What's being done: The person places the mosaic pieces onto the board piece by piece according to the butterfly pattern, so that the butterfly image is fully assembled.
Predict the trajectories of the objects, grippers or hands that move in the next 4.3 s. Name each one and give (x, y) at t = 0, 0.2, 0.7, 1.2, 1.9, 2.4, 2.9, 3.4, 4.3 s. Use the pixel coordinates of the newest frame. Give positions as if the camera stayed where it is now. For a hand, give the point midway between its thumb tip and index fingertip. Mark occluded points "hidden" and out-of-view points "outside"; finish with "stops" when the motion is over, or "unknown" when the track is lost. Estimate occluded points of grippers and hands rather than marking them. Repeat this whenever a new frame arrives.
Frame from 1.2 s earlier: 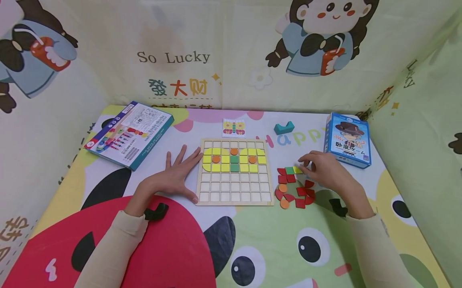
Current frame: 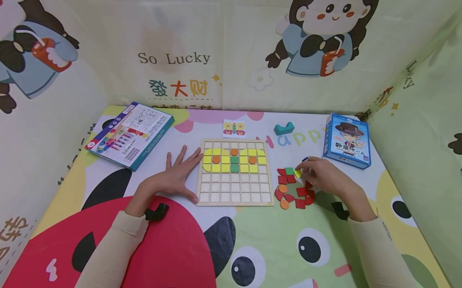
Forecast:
yellow quarter-circle tile: (298, 173) (298, 173) (298, 173) (300, 173) (267, 167) (261, 168) stops
right hand: (301, 177) (300, 178) (298, 179) (299, 178) (265, 173) (260, 173) (275, 171) (287, 175) (282, 172)

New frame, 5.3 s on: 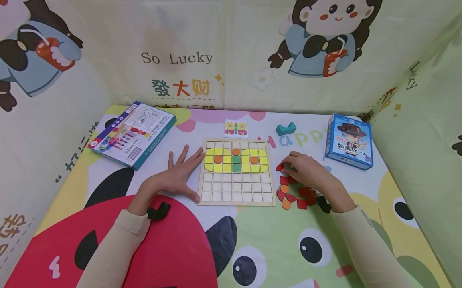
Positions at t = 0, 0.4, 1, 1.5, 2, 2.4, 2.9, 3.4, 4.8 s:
red quarter-circle tile: (280, 167) (279, 165) (227, 171) (210, 176) stops
red square tile: (284, 180) (284, 180) (284, 180) (284, 180) (284, 180) (284, 180) (284, 180) (284, 180) (264, 173)
right hand: (283, 172) (281, 171) (229, 176) (210, 181) (209, 180) (220, 178) (272, 178) (287, 186) (267, 178)

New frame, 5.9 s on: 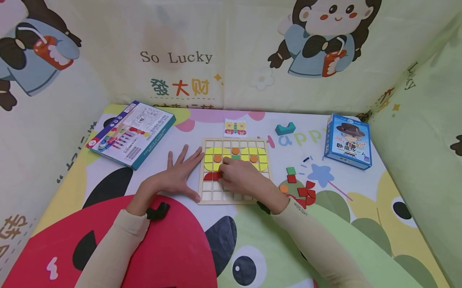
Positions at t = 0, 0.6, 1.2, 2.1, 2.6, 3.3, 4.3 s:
red square tile: (292, 178) (292, 178) (292, 179) (292, 180) (292, 180) (279, 176) (227, 175)
right hand: (219, 180) (219, 180) (256, 175) (294, 186) (295, 186) (282, 182) (230, 181)

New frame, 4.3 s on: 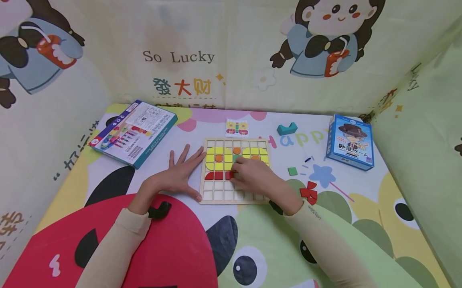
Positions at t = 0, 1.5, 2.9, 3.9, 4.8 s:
green square tile: (292, 171) (293, 169) (276, 170) (239, 175) (238, 176)
right hand: (231, 180) (292, 174) (280, 176) (242, 181) (267, 179)

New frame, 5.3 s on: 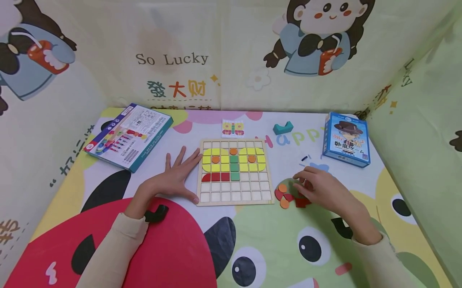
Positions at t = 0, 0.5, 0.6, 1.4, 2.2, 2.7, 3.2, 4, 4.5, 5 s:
red square tile: hidden (301, 191) (301, 190) (298, 186) (259, 176) (245, 176) stops
red square tile: (300, 203) (300, 203) (300, 203) (300, 203) (300, 203) (300, 203) (300, 203) (300, 203) (300, 202) (296, 194)
right hand: (295, 187) (305, 195) (304, 196) (301, 192) (261, 182) (246, 182) (249, 181) (298, 200) (302, 210) (298, 201)

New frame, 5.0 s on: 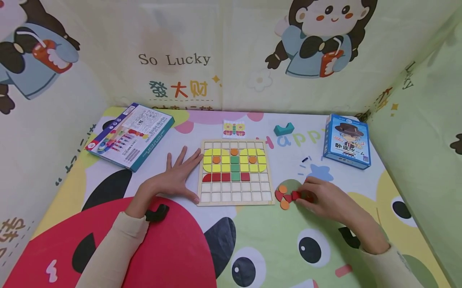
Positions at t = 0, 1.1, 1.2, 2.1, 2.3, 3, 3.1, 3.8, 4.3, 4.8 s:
red square tile: (296, 195) (256, 176) stops
red quarter-circle tile: (288, 198) hidden hidden hidden hidden (289, 198) (289, 198) (289, 197) (291, 197) (279, 187)
right hand: (298, 202) (256, 182) (255, 181) (263, 182) (271, 183) (293, 204) (292, 205) (289, 205) (291, 204) (279, 192)

